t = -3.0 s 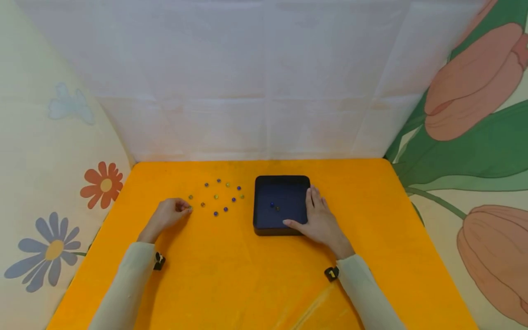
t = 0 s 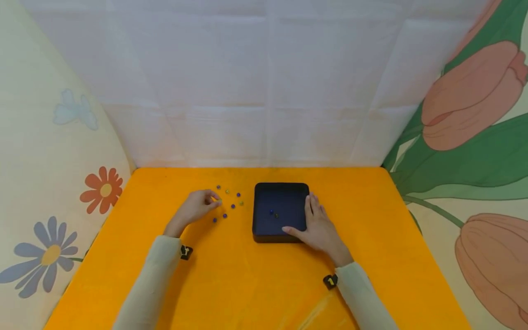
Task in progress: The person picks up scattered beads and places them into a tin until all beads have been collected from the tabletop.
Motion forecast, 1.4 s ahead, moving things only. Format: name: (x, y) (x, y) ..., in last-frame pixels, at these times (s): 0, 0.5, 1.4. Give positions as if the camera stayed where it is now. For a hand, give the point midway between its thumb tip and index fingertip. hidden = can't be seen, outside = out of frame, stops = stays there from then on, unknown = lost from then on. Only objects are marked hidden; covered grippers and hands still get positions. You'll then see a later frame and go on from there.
green glass bead: (220, 201) (232, 196) (251, 192)
left hand: (211, 202) (223, 198) (242, 193)

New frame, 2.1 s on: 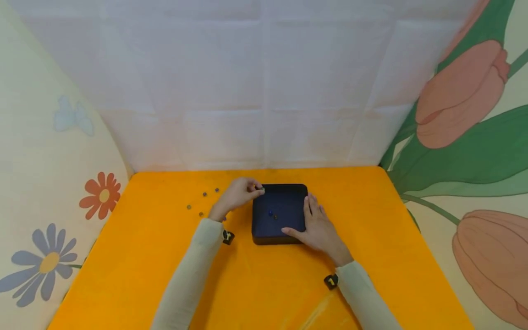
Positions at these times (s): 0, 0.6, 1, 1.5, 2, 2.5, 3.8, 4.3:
green glass bead: (263, 189) (273, 185) (287, 183) (295, 184) (298, 187) (297, 192) (286, 207) (286, 207)
left hand: (254, 191) (266, 188) (275, 187) (281, 188) (286, 192) (285, 195) (273, 189) (250, 191)

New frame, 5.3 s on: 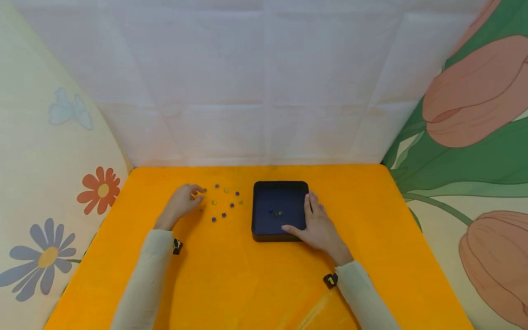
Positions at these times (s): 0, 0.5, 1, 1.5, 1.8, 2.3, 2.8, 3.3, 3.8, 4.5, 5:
green glass bead: (189, 202) (189, 202) (189, 202) (189, 202) (189, 202) (189, 202) (192, 201) (200, 196) (211, 191) (226, 186) (236, 182)
left hand: (195, 195) (186, 200) (182, 202) (181, 204) (179, 204) (180, 204) (181, 202) (190, 197) (202, 192) (218, 186) (228, 182)

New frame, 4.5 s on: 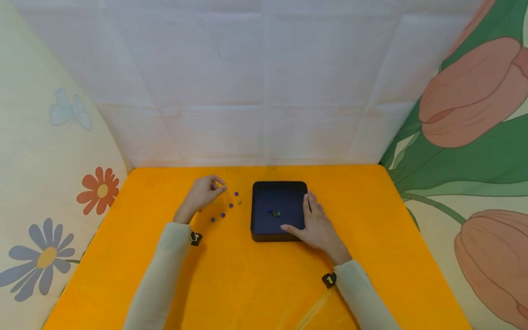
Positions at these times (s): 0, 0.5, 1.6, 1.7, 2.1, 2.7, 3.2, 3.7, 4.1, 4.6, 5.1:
green glass bead: (225, 186) (235, 182) (271, 179) (275, 180) (287, 181) (297, 184) (294, 189) (292, 192) (293, 194) (281, 217) (281, 217)
left hand: (217, 186) (227, 183) (261, 180) (264, 181) (275, 181) (285, 184) (284, 190) (283, 193) (281, 193) (279, 188) (267, 188)

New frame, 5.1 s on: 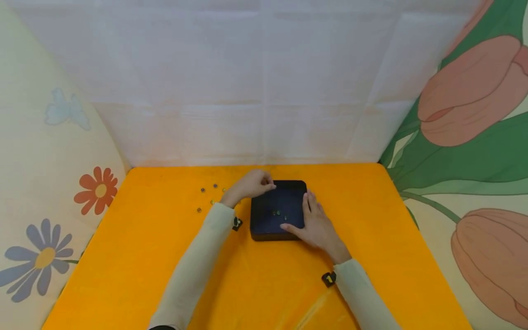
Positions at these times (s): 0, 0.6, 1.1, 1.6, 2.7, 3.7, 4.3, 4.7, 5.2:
left hand: (266, 188) (242, 189) (221, 196) (203, 202) (191, 211) (191, 211) (191, 211) (191, 212) (195, 209)

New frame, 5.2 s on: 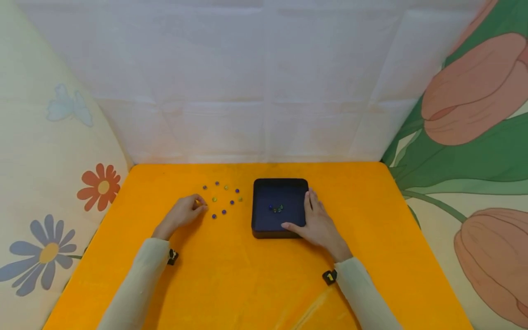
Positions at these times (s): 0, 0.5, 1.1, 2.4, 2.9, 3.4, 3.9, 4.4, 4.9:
dark glass bead: (206, 205) (213, 200) (223, 193) (261, 179) (274, 179) (284, 179) (293, 180) (295, 185) (295, 190)
left hand: (198, 206) (203, 202) (215, 196) (253, 181) (265, 181) (275, 181) (284, 180) (287, 185) (287, 190)

